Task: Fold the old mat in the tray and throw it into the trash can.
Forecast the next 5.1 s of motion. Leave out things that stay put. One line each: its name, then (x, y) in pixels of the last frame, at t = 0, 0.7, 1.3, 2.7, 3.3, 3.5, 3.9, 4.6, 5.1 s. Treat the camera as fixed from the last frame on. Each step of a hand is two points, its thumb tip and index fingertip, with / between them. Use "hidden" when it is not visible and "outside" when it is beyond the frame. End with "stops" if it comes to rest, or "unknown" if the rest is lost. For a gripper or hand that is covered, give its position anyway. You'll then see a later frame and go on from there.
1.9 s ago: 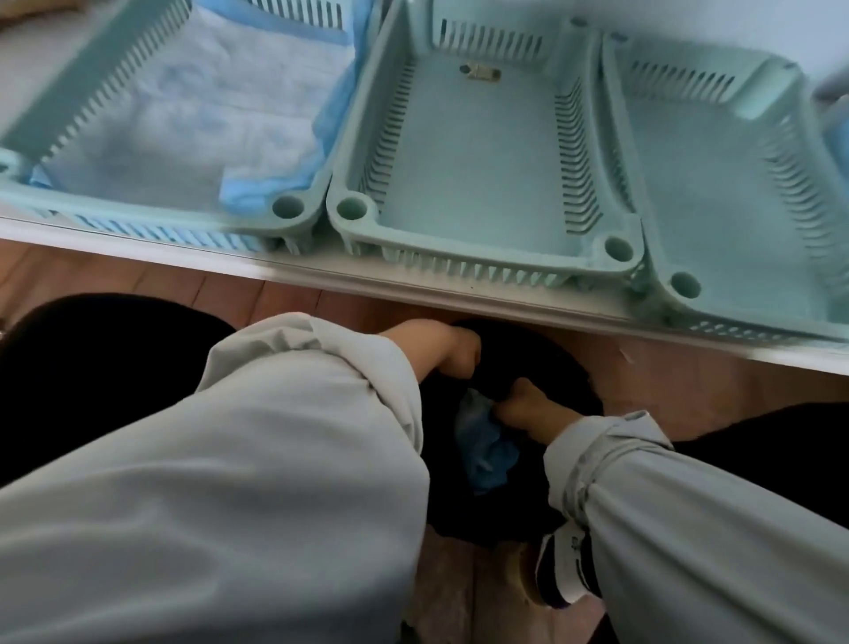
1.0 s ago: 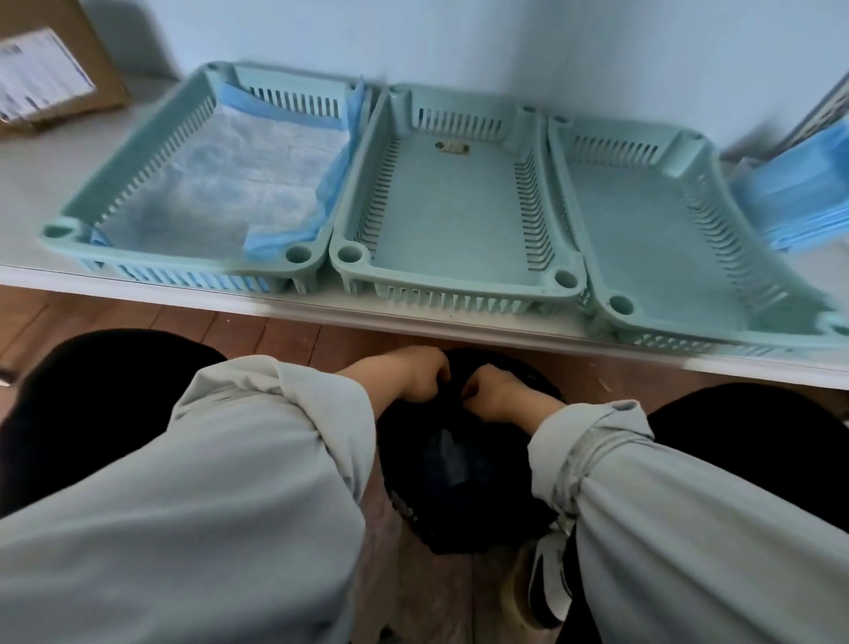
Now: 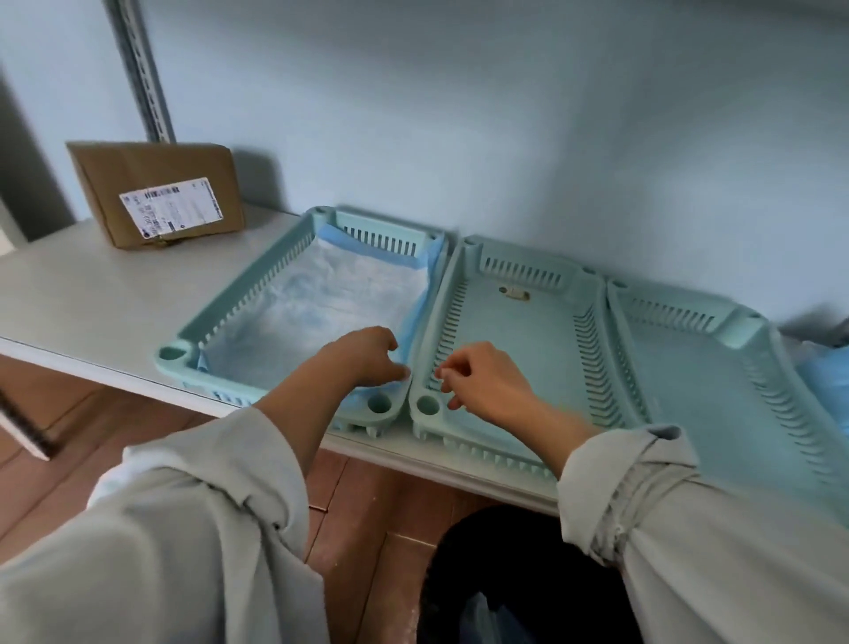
white and blue mat: (325, 308) (322, 317) (328, 325) (345, 334) (343, 337) (329, 328) (340, 238) (380, 306) (360, 312)
left hand: (407, 369)/(391, 347) (322, 359)/(327, 348) (306, 344)/(311, 325) (291, 268)/(290, 281) (300, 259)/(308, 251) (261, 218)/(275, 208) (267, 213)/(275, 200) (360, 326)/(368, 302) (401, 317)/(407, 298)
right hand: (444, 368)/(434, 380) (383, 341)/(382, 330) (387, 324)/(383, 321) (397, 288)/(415, 288) (371, 313)/(367, 284) (380, 318)/(390, 304) (448, 220)/(438, 200) (460, 299)/(470, 286) (428, 302)/(424, 274)

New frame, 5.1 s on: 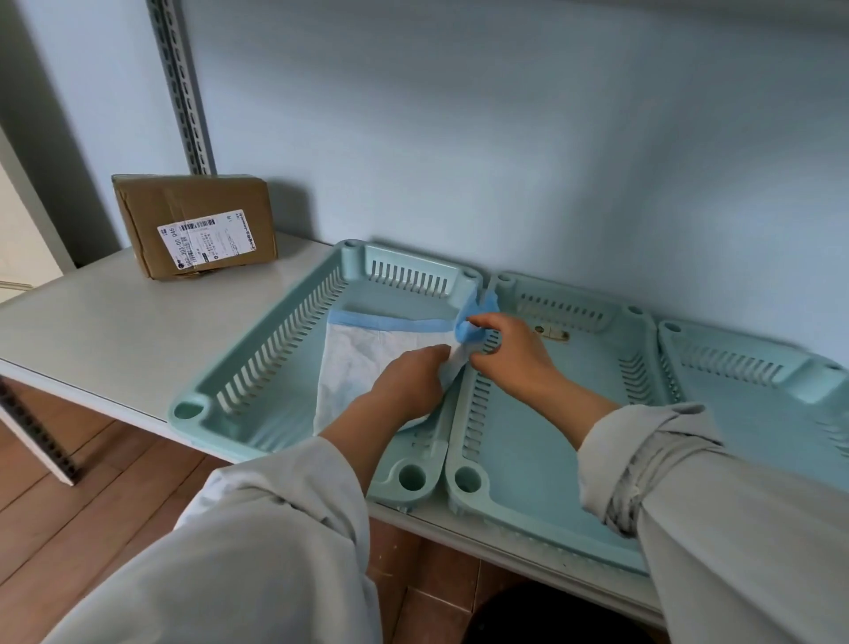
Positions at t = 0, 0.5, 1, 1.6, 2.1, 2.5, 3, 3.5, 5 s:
white and blue mat: (395, 361) (402, 358) (413, 357) (419, 360) (379, 368) (372, 364) (374, 371) (365, 381) (373, 387)
left hand: (439, 368)/(446, 345) (442, 373)/(453, 347) (458, 382)/(477, 354) (431, 416)/(447, 402) (334, 375)/(341, 381) (322, 384)/(348, 345) (375, 461)/(393, 396) (327, 415)/(330, 422) (356, 407)/(380, 379)
right hand: (469, 352)/(465, 319) (484, 311)/(501, 355) (528, 322)/(527, 339) (499, 352)/(498, 339) (335, 407)/(336, 409) (376, 409)/(364, 402) (400, 429)/(391, 405) (398, 428)/(392, 411) (374, 368)/(416, 353)

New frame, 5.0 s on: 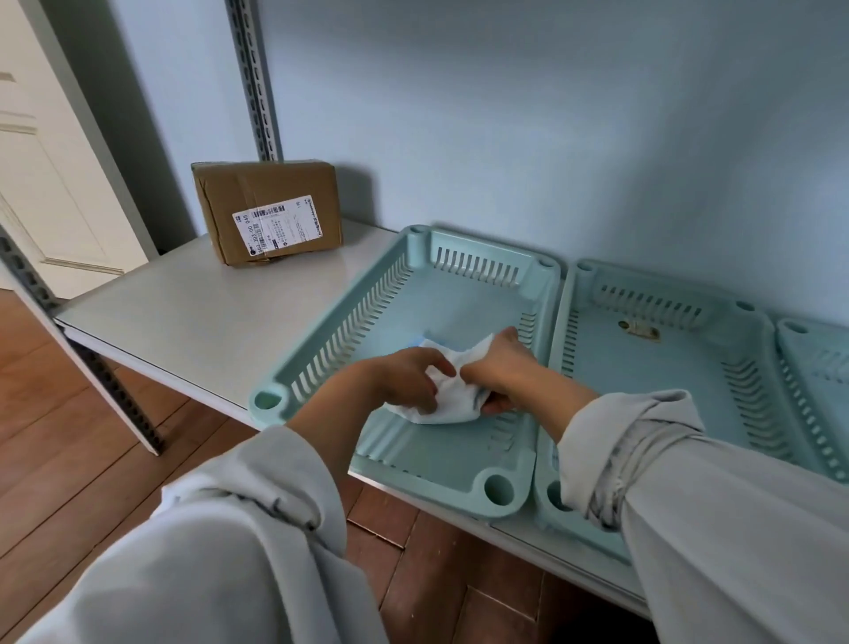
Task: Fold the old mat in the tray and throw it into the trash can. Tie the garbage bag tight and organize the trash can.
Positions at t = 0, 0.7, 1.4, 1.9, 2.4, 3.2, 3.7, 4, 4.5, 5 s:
white and blue mat: (448, 385) (430, 374) (496, 379) (666, 559) outside outside stops
black drawstring garbage bag: (604, 627) (604, 627) (604, 627) (604, 627) (604, 627) outside outside outside outside outside
left hand: (430, 405)/(454, 376) (411, 359)/(397, 354) (514, 388)/(491, 345) (661, 597)/(650, 527) outside outside/(610, 616) outside/(600, 621) outside outside outside
right hand: (449, 364)/(492, 349) (445, 380)/(446, 352) (494, 396)/(494, 332) (702, 562)/(689, 533) outside outside outside outside outside outside

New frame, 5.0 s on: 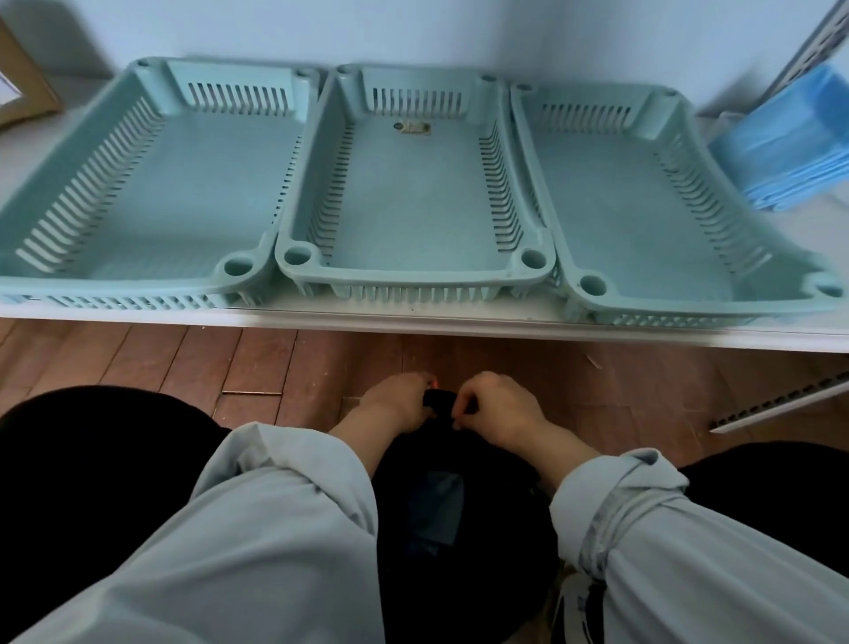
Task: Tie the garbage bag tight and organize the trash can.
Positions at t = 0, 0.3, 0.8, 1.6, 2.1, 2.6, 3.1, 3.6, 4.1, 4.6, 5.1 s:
black drawstring garbage bag: (464, 520) (465, 525) (457, 518) (463, 513) (471, 526) (458, 519) (450, 511) (468, 518) (456, 548) (434, 511) (443, 472)
left hand: (430, 407)/(431, 394) (421, 395)/(432, 387) (402, 412)/(395, 414) (426, 404)/(430, 387) (441, 410)/(451, 405) (401, 438)/(383, 415) (381, 456)/(369, 439) (385, 464)/(355, 483) (383, 553)/(367, 538) (380, 535)/(355, 502) (376, 391)/(390, 376)
right hand: (456, 418)/(453, 414) (453, 410)/(451, 386) (459, 385)/(456, 359) (471, 381)/(495, 387) (466, 442)/(473, 412) (513, 459)/(520, 431) (519, 424)/(519, 427) (552, 441)/(566, 468) (549, 559)/(567, 537) (527, 498)/(546, 495) (507, 457)/(508, 470)

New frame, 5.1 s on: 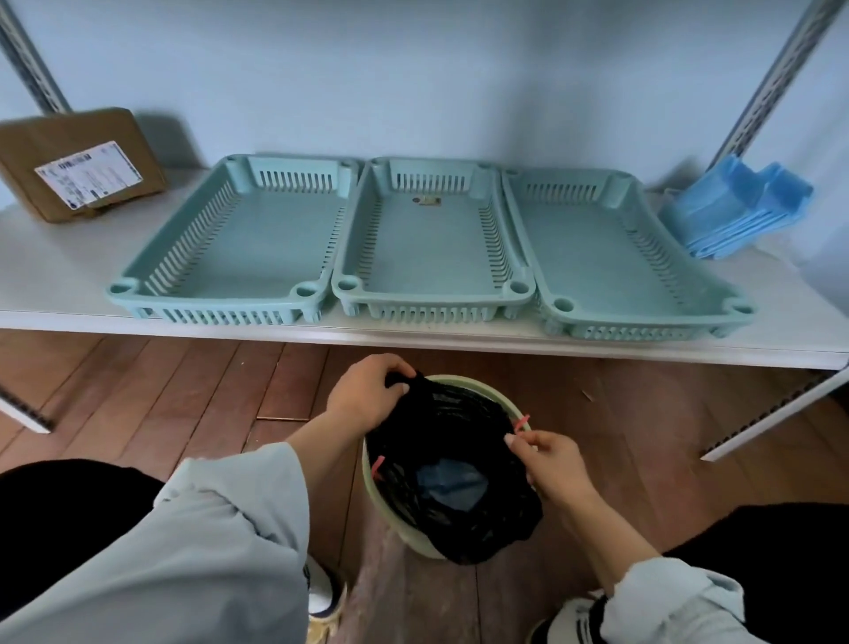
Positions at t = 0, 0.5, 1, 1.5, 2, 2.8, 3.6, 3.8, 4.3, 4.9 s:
left hand: (403, 382)/(413, 373) (453, 380)/(457, 335) (503, 412)/(502, 413) (476, 394)/(482, 397) (405, 390)/(419, 369) (413, 417)/(422, 405) (374, 344)/(393, 331) (387, 319)/(404, 299) (431, 396)/(449, 388) (442, 370)/(460, 378)
right hand: (504, 439)/(506, 450) (508, 394)/(506, 409) (515, 324)/(503, 338) (495, 362)/(517, 348) (466, 389)/(456, 389) (391, 436)/(388, 354) (398, 397)/(389, 377) (421, 418)/(418, 432) (458, 357)/(451, 372) (507, 384)/(492, 385)

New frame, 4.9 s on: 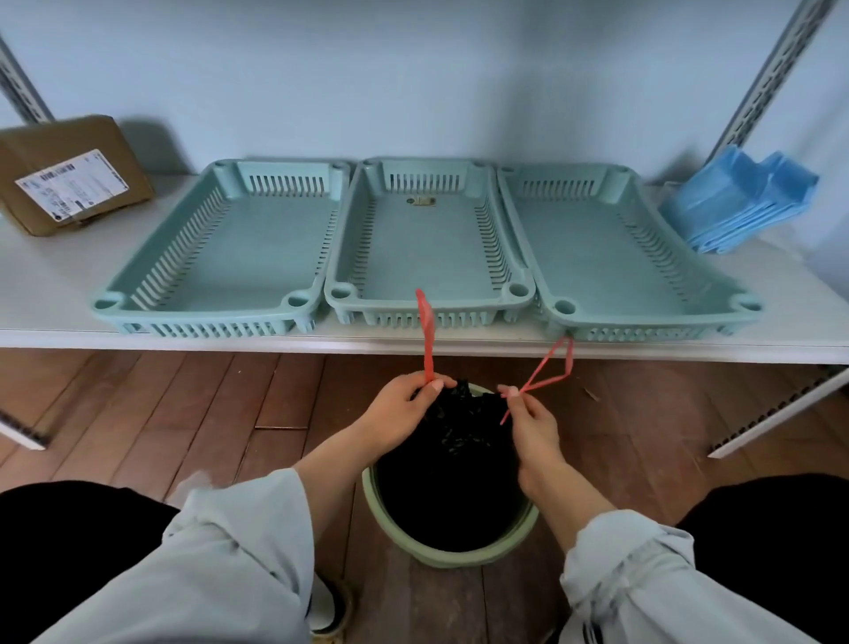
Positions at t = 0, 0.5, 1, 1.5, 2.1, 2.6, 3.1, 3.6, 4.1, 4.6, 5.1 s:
black drawstring garbage bag: (448, 469) (448, 474) (451, 484) (450, 485) (446, 475) (444, 489) (447, 489) (449, 492) (443, 486) stops
left hand: (439, 379)/(458, 386) (444, 358)/(459, 378) (445, 415)/(465, 409) (464, 395)/(477, 397) (455, 369)/(455, 389) (485, 350)/(495, 361) (406, 306)/(410, 303) (453, 416)/(475, 409) (456, 387)/(460, 388) (381, 409)/(374, 419) (469, 384)/(462, 396)
right hand: (507, 390)/(492, 391) (470, 358)/(451, 360) (448, 363)/(431, 371) (444, 356)/(430, 368) (479, 346)/(458, 353) (455, 387)/(444, 403) (455, 395)/(436, 421) (471, 423)/(458, 422) (457, 393)/(471, 393) (513, 432)/(518, 439) (446, 402)/(444, 404)

